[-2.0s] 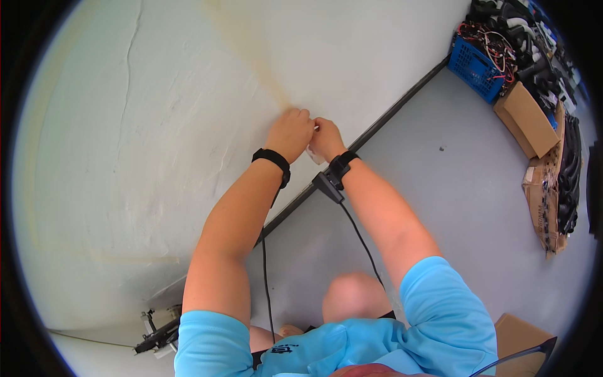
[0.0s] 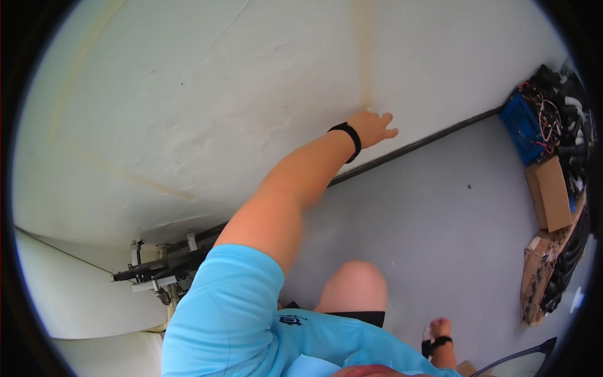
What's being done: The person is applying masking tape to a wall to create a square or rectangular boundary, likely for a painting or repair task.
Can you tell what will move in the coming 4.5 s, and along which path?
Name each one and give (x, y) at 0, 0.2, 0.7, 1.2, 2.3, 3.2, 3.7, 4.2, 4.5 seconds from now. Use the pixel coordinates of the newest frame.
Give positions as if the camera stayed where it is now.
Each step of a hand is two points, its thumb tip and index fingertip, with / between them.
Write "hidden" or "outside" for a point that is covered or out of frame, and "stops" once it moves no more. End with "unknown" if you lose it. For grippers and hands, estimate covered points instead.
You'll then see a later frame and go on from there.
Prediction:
roll of beige masking tape: (429, 333) (432, 331) (451, 320) (205, 239) (257, 251) (258, 251) (250, 247) (246, 225) (247, 231)
left hand: (375, 134)/(383, 132) (379, 154)/(381, 149) (332, 262)/(352, 244) (237, 252)/(231, 235) (264, 258)/(270, 260) (264, 258)/(270, 260) (254, 251)/(260, 250) (255, 238)/(259, 236) (258, 247)/(259, 242)
right hand: (435, 313)/(434, 317) outside (466, 307)/(461, 306) (204, 248)/(196, 238) (386, 114)/(386, 113) (380, 116)/(383, 116) (383, 135)/(383, 137) (269, 216)/(267, 201) (258, 237)/(254, 214)

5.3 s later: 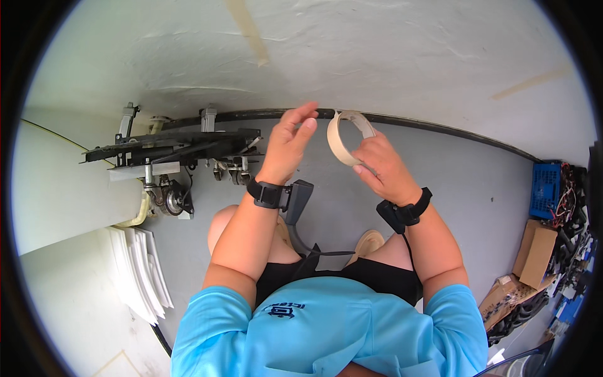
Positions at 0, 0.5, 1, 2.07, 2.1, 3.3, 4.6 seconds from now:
roll of beige masking tape: (351, 138) (348, 144) (350, 146) (388, 152) (387, 151) (454, 163) (462, 147)
strip of beige masking tape: hidden hidden (314, 127) (343, 126) (339, 125) (346, 100) (326, 118)
left hand: (312, 119)/(311, 107) (329, 126)/(325, 128) (287, 109)/(291, 116) (286, 101)/(289, 106) (283, 101)/(287, 105) (261, 69)/(261, 72) (159, 112)/(164, 101)
right hand: (360, 167)/(356, 157) (353, 172)/(355, 158) (348, 154)/(356, 147) (375, 153)/(386, 154) (376, 153)/(386, 154) (475, 167)/(465, 168) (453, 165)/(454, 161)

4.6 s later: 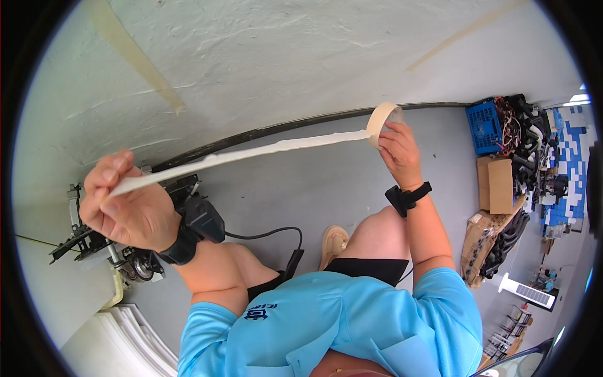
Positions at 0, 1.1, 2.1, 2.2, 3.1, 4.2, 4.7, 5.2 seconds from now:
roll of beige masking tape: (384, 125) (352, 136) (362, 83) (364, 83) (359, 86) (357, 86) stops
strip of beige masking tape: (247, 154) (276, 128) (267, 89) (266, 89) (264, 88) (262, 88) stops
left hand: (103, 205)/(103, 193) (185, 124)/(185, 126) (186, 106)/(185, 109) (188, 106)/(186, 109) (185, 105)/(183, 112) (301, 96)/(299, 85) (319, 85)/(321, 79) (315, 79)/(316, 79)
right hand: (381, 144)/(381, 141) (353, 129)/(349, 123) (348, 86)/(356, 82) (346, 85)/(356, 83) (340, 85)/(350, 87) (337, 83)/(345, 86) (336, 85)/(344, 84) (335, 87)/(341, 80)

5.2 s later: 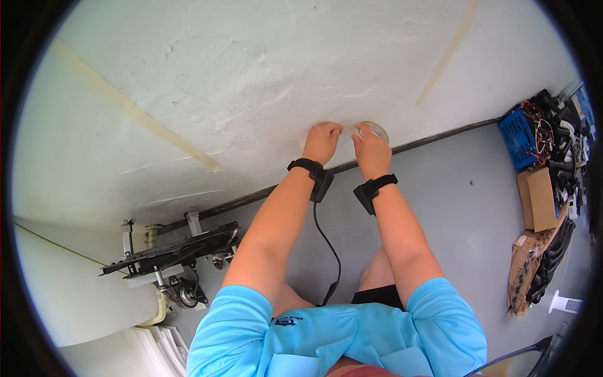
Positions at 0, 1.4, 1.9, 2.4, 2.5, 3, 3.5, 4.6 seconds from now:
strip of beige masking tape: (287, 144) (298, 142) (306, 135) (298, 144) (292, 147) (284, 146) stops
left hand: (336, 130)/(339, 129) (287, 186)/(275, 176) (307, 147)/(287, 150) (285, 160)/(282, 153) (271, 167)/(271, 162) (234, 180)/(236, 171) (226, 172)/(224, 173) (219, 162)/(208, 165)
right hand: (355, 136)/(359, 127) (347, 126)/(351, 128) stops

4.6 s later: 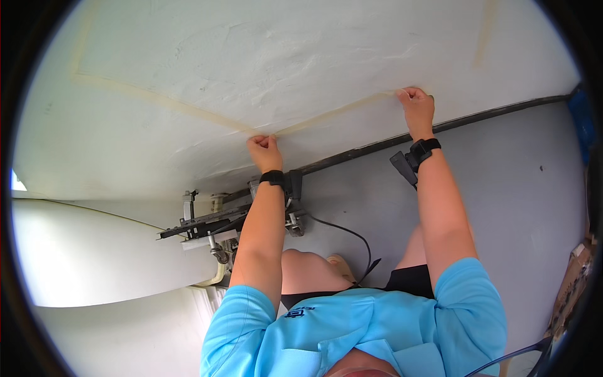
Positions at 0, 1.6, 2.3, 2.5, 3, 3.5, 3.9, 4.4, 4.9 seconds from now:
roll of beige masking tape: (421, 95) (432, 97) (446, 98) (455, 101) (445, 112) (453, 119) (454, 120) (459, 118) (432, 114)
left hand: (273, 134)/(263, 137) (274, 135)/(260, 142) (273, 134)/(259, 142) (271, 138)/(258, 145) (280, 132)/(273, 136) (298, 133)/(298, 126) (309, 131)/(311, 123) (346, 121)/(351, 112) (389, 110)/(393, 98)
right hand: (398, 92)/(401, 94) (411, 95)/(415, 95) (415, 92)/(426, 94) (433, 92)/(440, 91) (446, 98)/(446, 88) (454, 103)/(454, 91) (455, 106)/(454, 93) (459, 105)/(458, 93) (441, 117)/(443, 85)

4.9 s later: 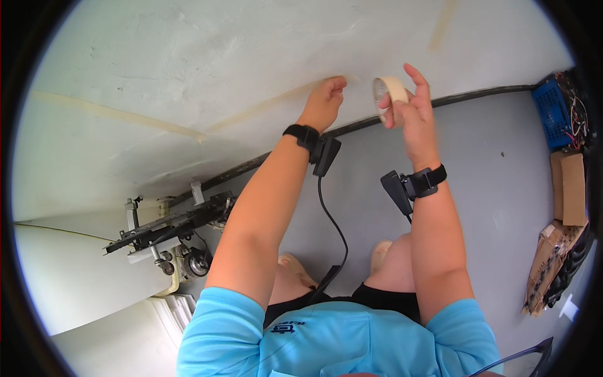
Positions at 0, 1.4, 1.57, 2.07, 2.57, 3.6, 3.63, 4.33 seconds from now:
roll of beige masking tape: (391, 100) (278, 172) (276, 172) (282, 164) (291, 176) (290, 183) (290, 181) (280, 179)
left hand: (341, 97)/(346, 84) (294, 191)/(291, 182) (296, 194)/(291, 183) (291, 191)/(290, 181) (291, 194)/(298, 188) (285, 192)/(294, 187) (286, 191)/(295, 186) (287, 198)/(292, 187)
right hand: (402, 104)/(404, 70) (301, 185)/(291, 161) (298, 185)/(290, 165) (292, 186)/(295, 164) (298, 191)/(307, 170) (295, 190)/(305, 172) (296, 189)/(308, 172) (293, 196)/(297, 170)

